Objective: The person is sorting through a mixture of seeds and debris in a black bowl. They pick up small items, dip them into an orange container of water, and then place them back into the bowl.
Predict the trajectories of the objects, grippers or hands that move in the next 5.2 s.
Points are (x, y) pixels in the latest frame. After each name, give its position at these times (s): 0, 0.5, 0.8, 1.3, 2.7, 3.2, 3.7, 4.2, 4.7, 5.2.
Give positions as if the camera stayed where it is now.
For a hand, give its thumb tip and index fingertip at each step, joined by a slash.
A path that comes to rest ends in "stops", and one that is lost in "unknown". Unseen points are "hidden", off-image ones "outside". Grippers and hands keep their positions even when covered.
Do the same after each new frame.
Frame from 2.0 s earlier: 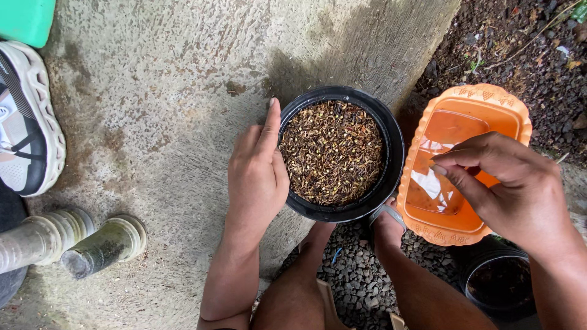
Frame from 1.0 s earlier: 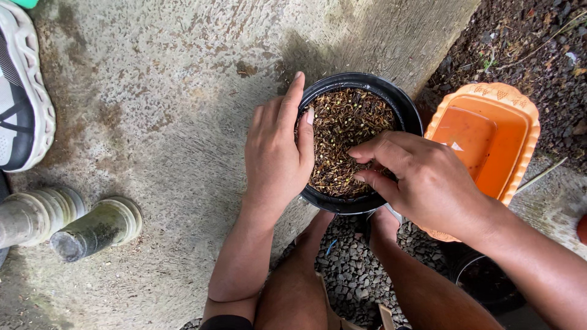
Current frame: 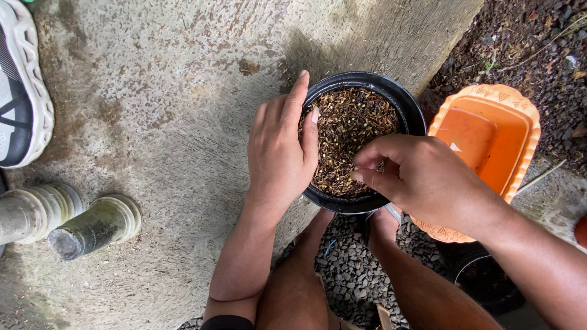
black plastic pot of soil mix and seeds: (356, 143) (354, 144) (350, 144) (318, 152) (319, 148) (316, 150) stops
left hand: (312, 115)/(303, 75) (311, 114)/(302, 76) (299, 104)/(299, 81) (273, 109)/(280, 92) stops
right hand: (356, 179)/(367, 170) (376, 168)/(385, 156) (441, 153)/(448, 150) (432, 183)/(437, 175) (413, 162)/(421, 158) (447, 176)/(436, 176) (429, 184)/(432, 182) (419, 160)/(429, 159) (437, 163)/(428, 162) (435, 177)/(430, 172)

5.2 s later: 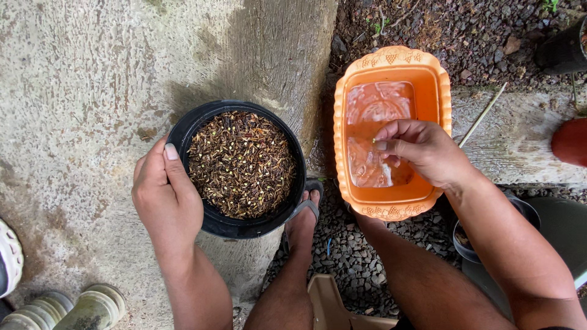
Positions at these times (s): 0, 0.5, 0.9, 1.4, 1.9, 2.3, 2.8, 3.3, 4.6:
right hand: (375, 142)/(371, 138) (384, 139)/(373, 138) (406, 137)/(397, 151) (389, 143)/(384, 153) (355, 134)/(370, 130) (351, 138)/(363, 133) (355, 134)/(364, 127) (357, 116)/(368, 112) (348, 138)/(361, 129)

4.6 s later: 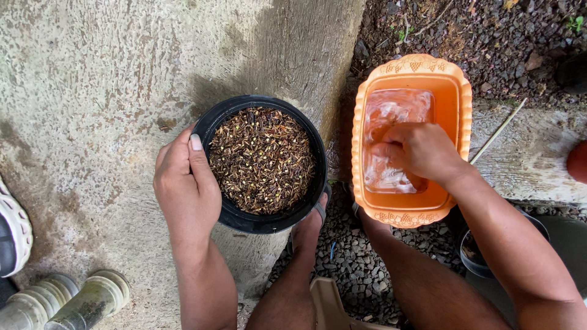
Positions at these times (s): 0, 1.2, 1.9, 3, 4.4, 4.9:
black plastic pot of soil mix and seeds: (257, 164) (252, 167) (253, 168) (276, 151) (286, 142) (285, 143)
left hand: (194, 140)/(197, 124) (189, 142)/(193, 126) (190, 142)/(195, 127) (209, 133)/(209, 114) (227, 124)/(222, 105) (223, 125)/(221, 107)
right hand: (364, 144)/(377, 136) (427, 162)/(414, 151) (421, 156)/(405, 151) (417, 140)/(415, 133) (299, 91)/(309, 88) (322, 94)/(319, 88)

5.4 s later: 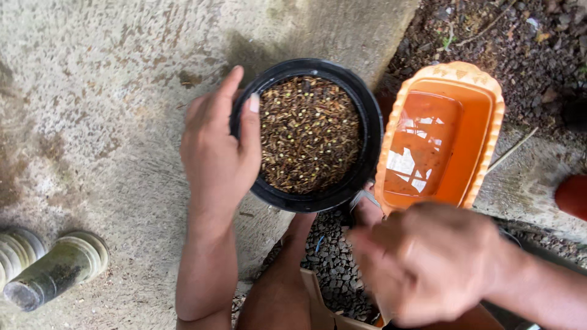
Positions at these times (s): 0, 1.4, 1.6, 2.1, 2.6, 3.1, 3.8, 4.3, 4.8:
black plastic pot of soil mix and seeds: (307, 135) (276, 147) (276, 148) (275, 150) (272, 153) (275, 151) stops
left hand: (250, 102)/(236, 74) (235, 107)/(223, 84) (238, 107)/(223, 84) (238, 111)/(225, 85) (239, 111)/(222, 87) (238, 112)/(224, 86) (243, 111)/(227, 87) stops
right hand: (365, 228)/(368, 238) (376, 154)/(380, 147) (376, 153)/(382, 149) (410, 163)/(400, 169) (408, 187)/(406, 182) (397, 159)/(402, 158) (394, 159)/(402, 158) (394, 158)/(401, 155) (405, 171)/(410, 163)

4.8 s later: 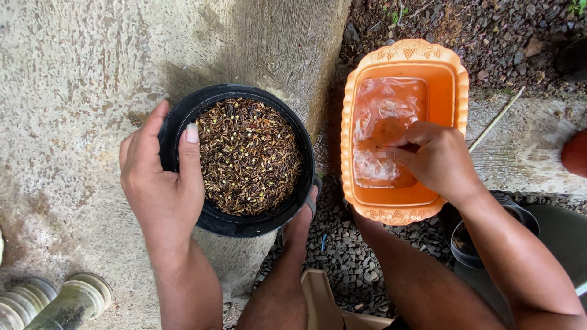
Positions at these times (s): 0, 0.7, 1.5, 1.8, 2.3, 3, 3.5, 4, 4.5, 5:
black plastic pot of soil mix and seeds: (238, 160) (240, 158) (261, 144) stops
left hand: (190, 129)/(166, 111) (190, 128)/(168, 108) (188, 117)/(188, 89) (189, 113)/(188, 88) (190, 116)/(187, 90) (193, 114)/(190, 87) (196, 113)/(192, 87) (199, 112)/(195, 86) (198, 112)/(193, 86) (196, 116)/(192, 90)
right hand: (388, 153)/(392, 144) (400, 148)/(403, 145) (406, 141)/(406, 135) (430, 126)/(431, 120) (354, 141)/(357, 139) (317, 138)/(332, 132) (327, 138)/(323, 129) (330, 163)/(334, 137) (330, 149)/(330, 131) (373, 120)/(377, 90)

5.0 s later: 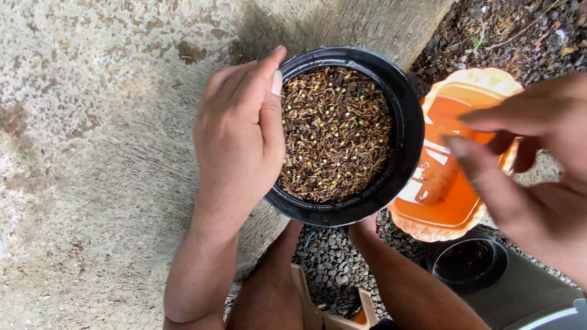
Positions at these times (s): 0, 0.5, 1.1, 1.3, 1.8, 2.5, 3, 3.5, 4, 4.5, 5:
black plastic pot of soil mix and seeds: (335, 137) (298, 143) (278, 149) (278, 149) (275, 150) (269, 151) (272, 152) (270, 152) (273, 152) (282, 151) (288, 150)
left hand: (274, 86)/(280, 57) (235, 88)/(246, 67) (224, 97)/(233, 77) (224, 97)/(233, 77) (221, 102)/(232, 80) (217, 104)/(226, 80) (218, 103)/(229, 80) (216, 105)/(225, 81) (218, 103)/(227, 79) (227, 99)/(235, 75) (235, 98)/(243, 74)
right hand: (459, 148)/(474, 121) (427, 171)/(428, 169) (398, 183)/(393, 177) (394, 180)/(395, 175) (421, 210)/(417, 206) (433, 216)/(426, 209) (429, 221)/(427, 215) (440, 217)/(422, 211) (420, 184)/(420, 181) (403, 153)/(413, 158) (400, 163)/(410, 164)

